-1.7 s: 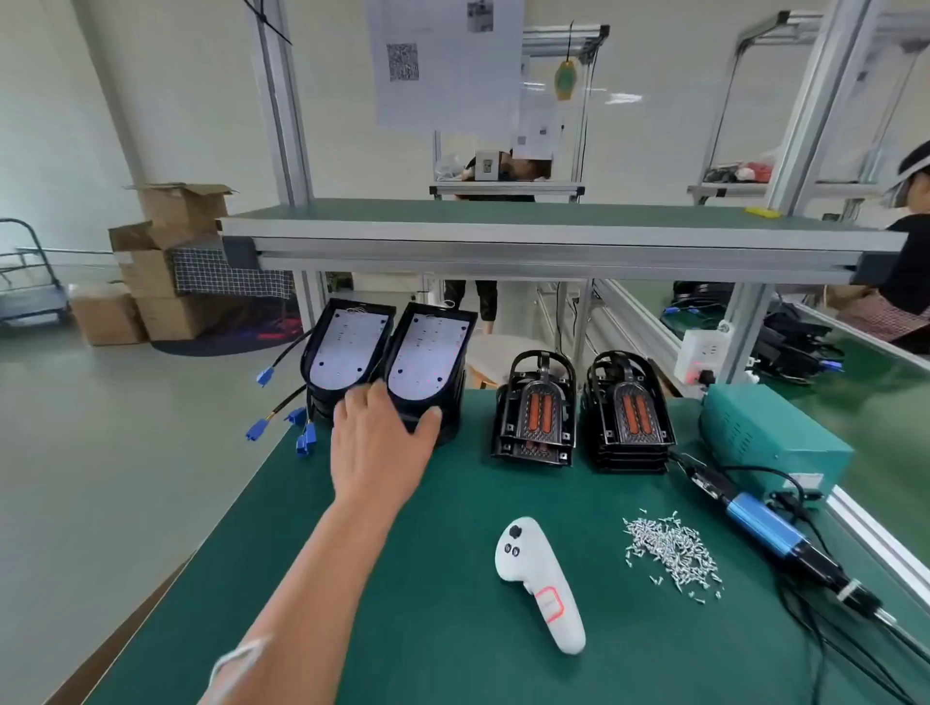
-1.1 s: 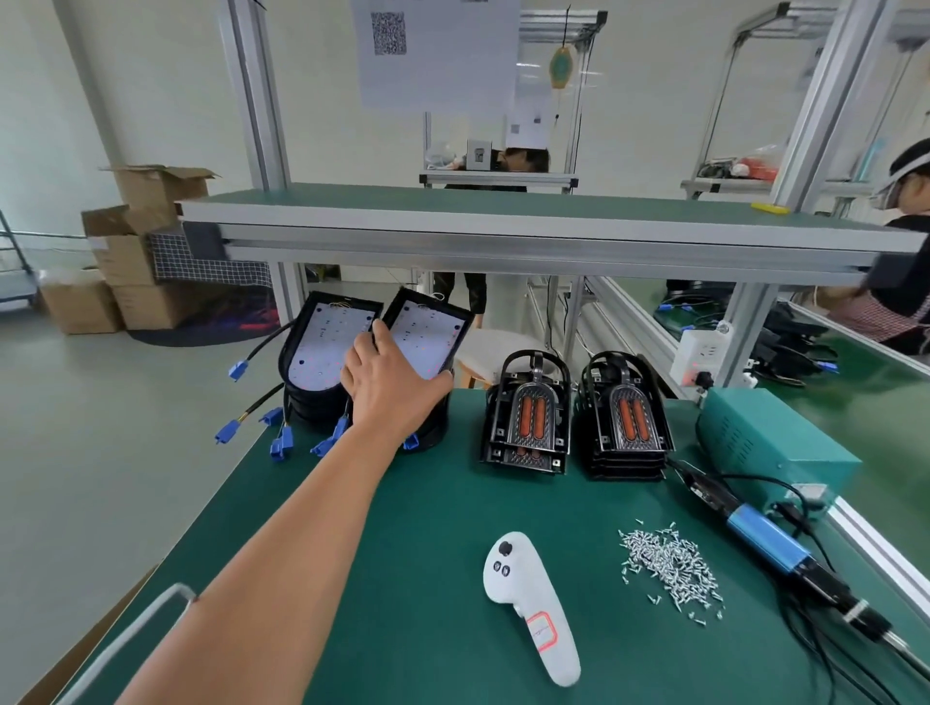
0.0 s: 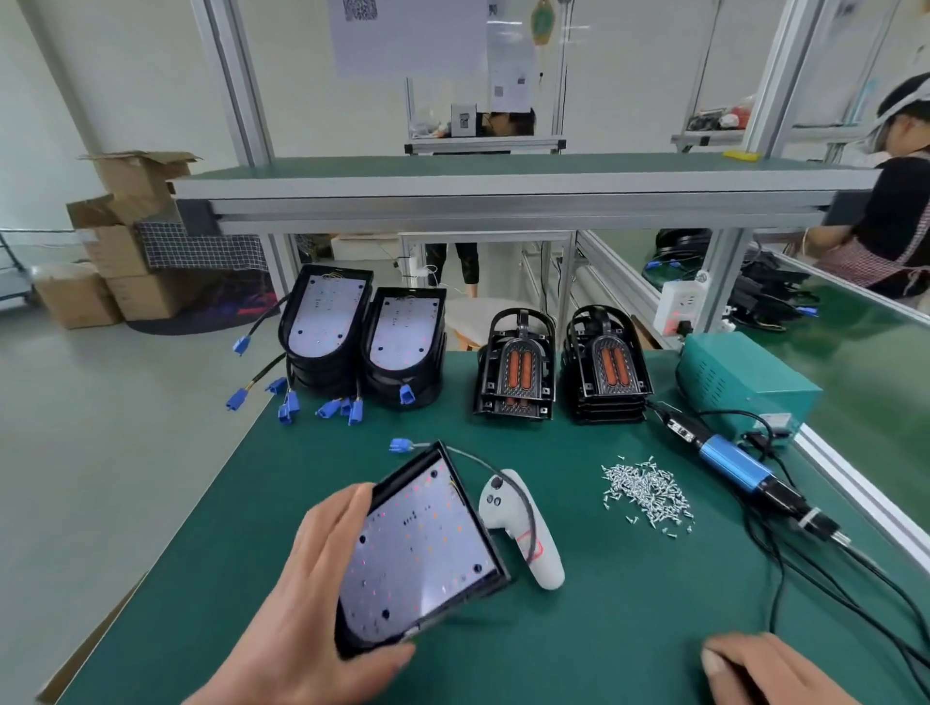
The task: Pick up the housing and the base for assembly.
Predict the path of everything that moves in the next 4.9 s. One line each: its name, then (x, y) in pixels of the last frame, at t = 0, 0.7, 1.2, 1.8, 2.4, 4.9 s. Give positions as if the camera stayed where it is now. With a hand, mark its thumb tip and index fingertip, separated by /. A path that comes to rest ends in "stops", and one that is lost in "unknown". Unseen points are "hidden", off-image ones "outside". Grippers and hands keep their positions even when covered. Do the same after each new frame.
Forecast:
black housing with white LED board: hidden (434, 591) (435, 586) (435, 580) (442, 569) hidden
white handheld controller: (526, 526) (526, 526) (522, 522) (620, 437) (771, 398) (833, 480)

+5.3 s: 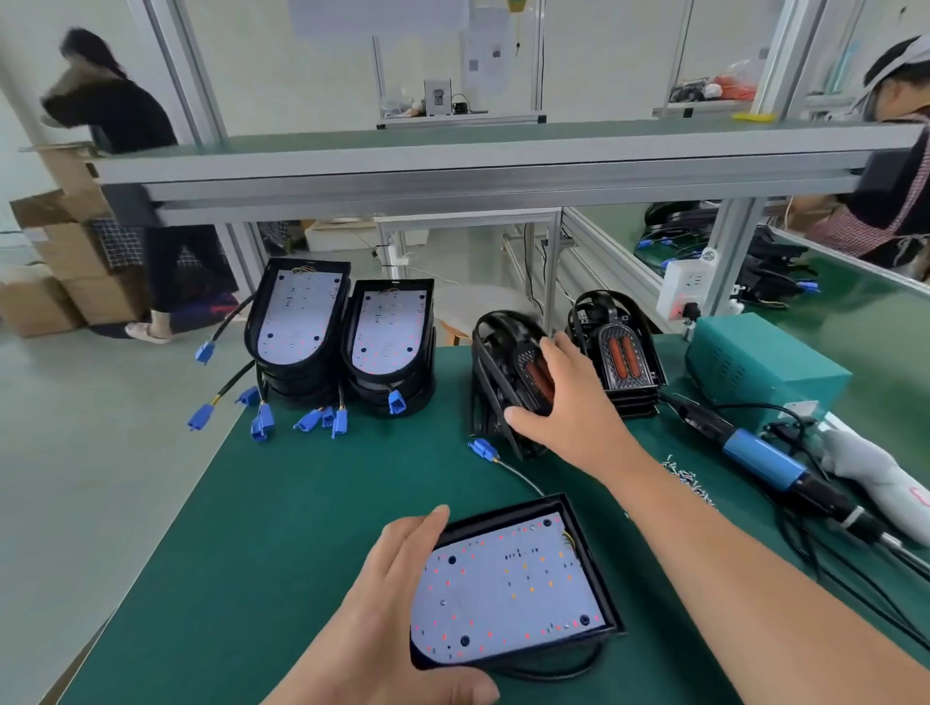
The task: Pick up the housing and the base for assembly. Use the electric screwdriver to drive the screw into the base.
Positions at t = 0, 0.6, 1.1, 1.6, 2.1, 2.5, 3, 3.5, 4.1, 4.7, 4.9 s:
black housing with white LED board: (503, 587) (512, 582) (513, 581) (513, 579) (512, 588) (511, 598) (525, 604) (532, 616) stops
black cover with orange strips: (520, 375) (524, 388) (510, 386) (516, 414) (529, 556) (515, 589) (533, 600) (542, 604) stops
handful of small silver screws: hidden hidden hidden hidden hidden hidden hidden hidden hidden (657, 490) (650, 463)
left hand: (499, 683)/(453, 505) (491, 675)/(443, 504) (491, 683)/(448, 511) (492, 679)/(443, 503) (495, 680)/(423, 491) (500, 683)/(479, 538) (505, 672)/(477, 519) (637, 481)/(622, 483) (665, 482)/(650, 467) (643, 474)/(650, 492) (652, 455)/(658, 451)
right hand: (509, 409)/(547, 338) (513, 417)/(547, 351) (501, 414)/(520, 363) (514, 460)/(517, 379) (573, 637)/(516, 531) (546, 652)/(495, 583) (629, 513)/(601, 469) (755, 480)/(773, 446) (764, 488)/(774, 450) (767, 485)/(776, 462) (768, 476)/(783, 468)

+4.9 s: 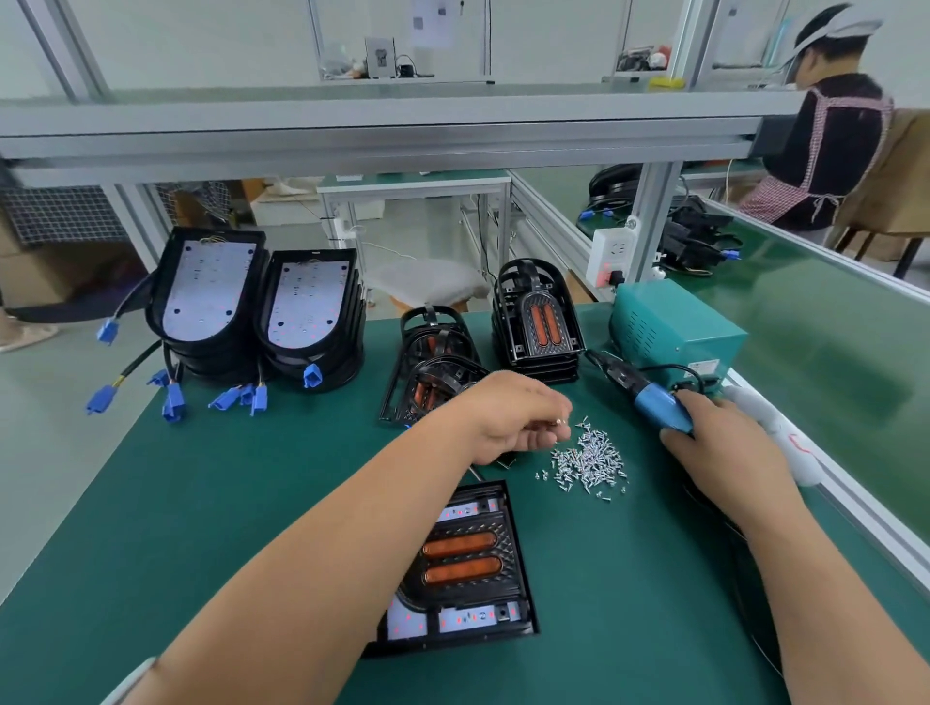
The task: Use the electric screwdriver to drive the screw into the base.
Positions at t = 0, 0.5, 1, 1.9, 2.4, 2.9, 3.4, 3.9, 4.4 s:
blue and black electric screwdriver: (664, 407) (692, 376) (688, 348) (603, 358) (621, 358) (631, 359) (630, 354) (600, 366) (586, 370)
handful of small silver screws: (559, 424) (448, 408) (384, 440) (406, 454) (410, 447) (423, 438) (447, 442) (431, 439) (445, 449)
left hand: (562, 417)/(567, 413) (450, 397)/(456, 394) (392, 427)/(397, 420) (421, 421)/(423, 430) (424, 431)/(430, 425) (424, 425)/(438, 430) (446, 446)/(459, 446) (421, 443)/(433, 436) (442, 452)/(448, 465)
right hand: (668, 432)/(682, 423) (691, 387)/(674, 397) (651, 346)/(645, 356) (603, 324)/(590, 324) (615, 324)/(602, 318) (632, 321)/(616, 321) (629, 312)/(619, 314) (585, 328)/(588, 334) (571, 333)/(569, 341)

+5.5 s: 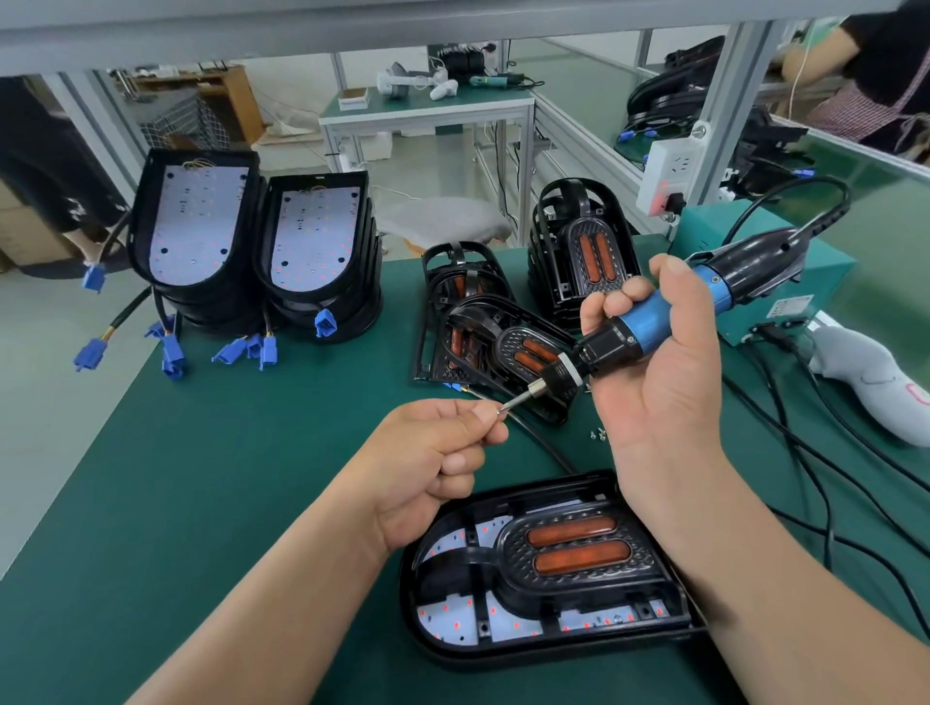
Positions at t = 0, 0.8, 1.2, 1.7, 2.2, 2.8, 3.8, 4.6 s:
blue and black electric screwdriver: (671, 310) (673, 307) (675, 306) (677, 318) (708, 313) (735, 308) (703, 311) (678, 317)
left hand: (492, 414)/(496, 435) (491, 420)/(501, 427) (494, 420)/(498, 430) (493, 411)/(505, 420) (499, 418)/(501, 440) (516, 497)/(504, 502) (516, 497)/(497, 503) (512, 490)/(498, 503)
right hand: (651, 262)/(650, 275) (649, 264)/(647, 273) (651, 258)/(649, 267) (656, 270)/(655, 285) (690, 265)/(685, 277) (711, 261)/(702, 266) (667, 273)/(653, 272) (626, 295)/(633, 290)

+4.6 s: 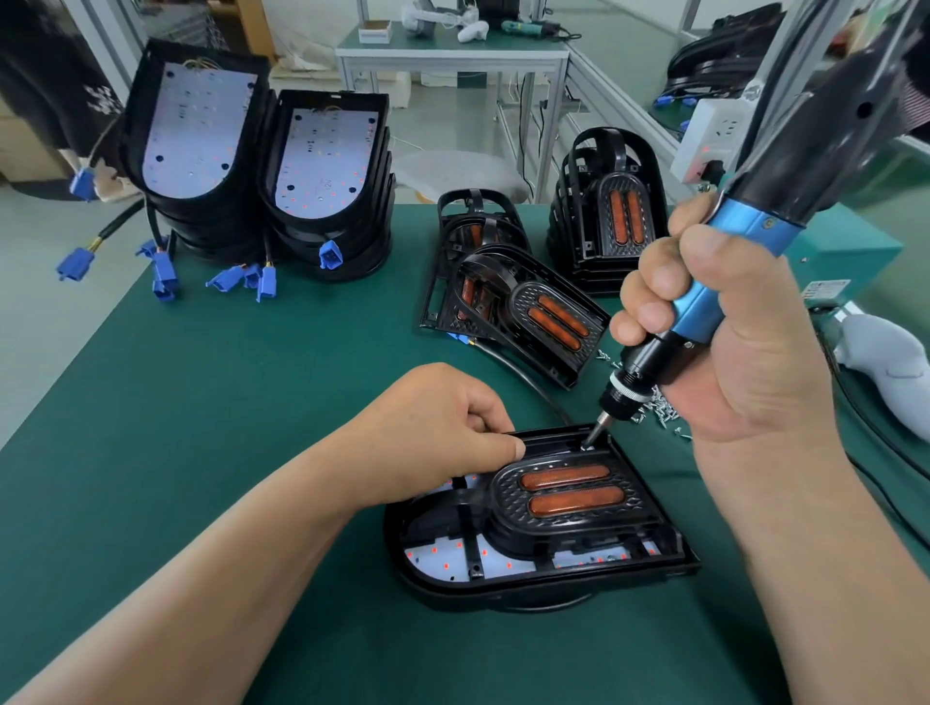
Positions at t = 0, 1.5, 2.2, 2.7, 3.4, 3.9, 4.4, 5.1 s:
black housing with white LED board: (535, 517) (556, 513) stops
black cover with orange strips: (545, 497) (567, 503) stops
blue and black electric screwdriver: (729, 269) (727, 270) (694, 251) (688, 248) (681, 248) (671, 246) (659, 245) (685, 245)
handful of small silver screws: hidden (449, 401) (446, 405) (435, 410) (433, 410) (438, 410) (441, 407) (434, 387)
left hand: (514, 446)/(498, 457) (487, 360)/(501, 382) (477, 392)/(505, 388) (494, 385)/(513, 381) (491, 386)/(508, 377) (489, 387)/(505, 373) (489, 381)/(504, 369) (473, 371)/(486, 391)
right hand: (674, 238)/(682, 235) (703, 222)/(703, 222) (666, 204)/(670, 216) (659, 197)/(661, 208) (654, 202)/(654, 203) (662, 189)/(650, 214) (649, 195)/(635, 214) (663, 200)/(658, 214)

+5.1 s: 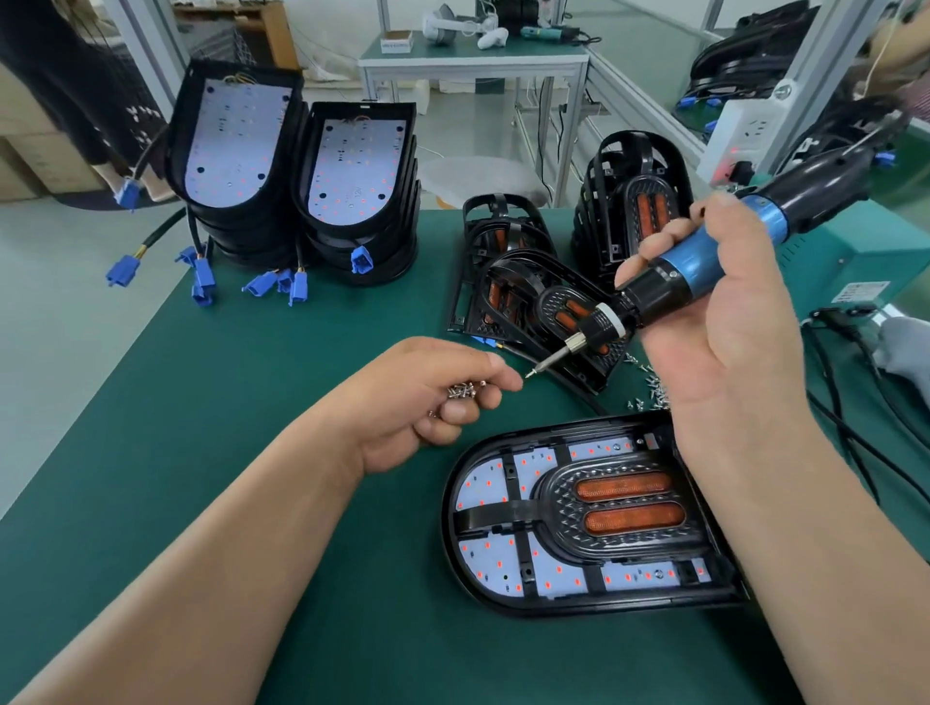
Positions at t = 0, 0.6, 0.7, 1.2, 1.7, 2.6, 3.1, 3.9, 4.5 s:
black housing with white LED board: (589, 513) (585, 509) (586, 510) (587, 510) (586, 509) (587, 514) (586, 507) (572, 490) (572, 490)
black cover with orange strips: (600, 504) (595, 499) (597, 501) (599, 498) (596, 498) (596, 501) (594, 493) (581, 481) (581, 481)
blue and black electric screwdriver: (718, 249) (657, 260) (642, 269) (636, 269) (618, 284) (627, 313) (693, 247) (711, 252) (709, 254)
left hand: (502, 374)/(515, 394) (495, 445)/(502, 451) (497, 445)/(501, 451) (493, 442)/(497, 453) (495, 443)/(504, 451) (498, 439)/(503, 449) (500, 437)/(504, 447) (484, 340)/(486, 363) (493, 380)/(509, 371)
right hand: (695, 204)/(689, 218) (606, 238)/(611, 219) (589, 248)/(595, 227) (585, 254)/(586, 232) (558, 281)/(549, 237) (567, 326)/(542, 268) (669, 204)/(630, 174) (688, 203)/(684, 212) (686, 205)/(692, 207)

